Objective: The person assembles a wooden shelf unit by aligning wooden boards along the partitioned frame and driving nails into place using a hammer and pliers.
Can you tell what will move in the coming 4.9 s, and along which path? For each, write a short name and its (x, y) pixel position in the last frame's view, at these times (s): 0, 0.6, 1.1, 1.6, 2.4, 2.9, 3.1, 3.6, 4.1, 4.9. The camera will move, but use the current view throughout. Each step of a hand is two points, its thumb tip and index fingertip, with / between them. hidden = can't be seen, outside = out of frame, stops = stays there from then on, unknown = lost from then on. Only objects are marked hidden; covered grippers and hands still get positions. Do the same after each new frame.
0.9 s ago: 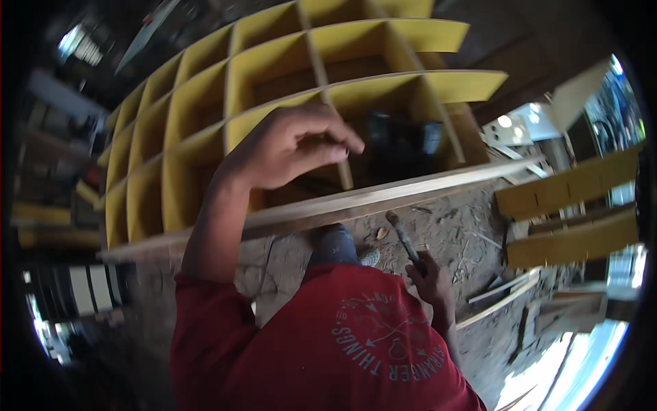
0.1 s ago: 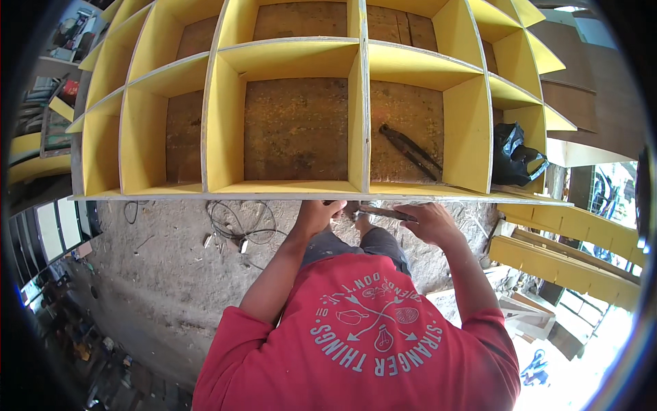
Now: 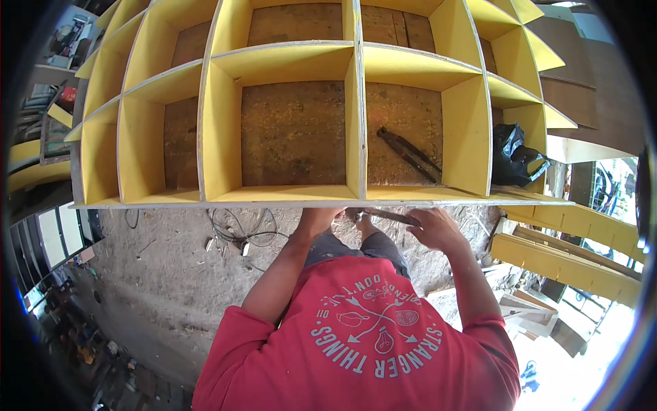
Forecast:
hammer with worn handle: (384, 215) (383, 235) (376, 237) (377, 227) (377, 224) (461, 174) (430, 162) (408, 172) (401, 174) (474, 210)
left hand: (343, 202)/(340, 208) (336, 206)/(333, 200) (337, 197)/(336, 192) (347, 200)/(343, 192) (347, 195)/(342, 186) (287, 193)/(306, 178) (299, 194)/(305, 180) (303, 200)/(305, 183) (294, 197)/(298, 179) (343, 150)/(356, 148)
right hand: (408, 230)/(406, 219) (405, 249)/(405, 235) (401, 246)/(396, 232) (401, 244)/(395, 236) (400, 238)/(394, 226) (483, 230)/(479, 217) (464, 187)/(463, 176) (415, 184)/(433, 193) (419, 183)/(431, 193) (471, 262)/(474, 243)

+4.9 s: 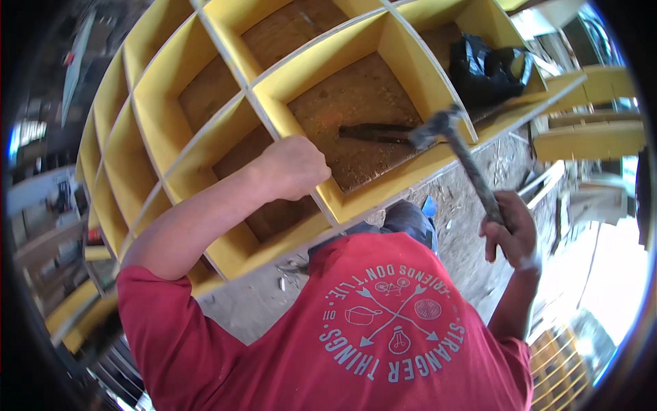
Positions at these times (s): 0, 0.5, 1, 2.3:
hammer with worn handle: (469, 164) (451, 263) (371, 267) (344, 257)
left hand: (305, 182)/(316, 173) (299, 176)/(302, 178) (302, 156)/(303, 157) (309, 156)/(310, 142)
right hand: (487, 228)/(487, 200) (421, 300)/(435, 290) (355, 275)/(352, 269) (322, 244)/(314, 241)

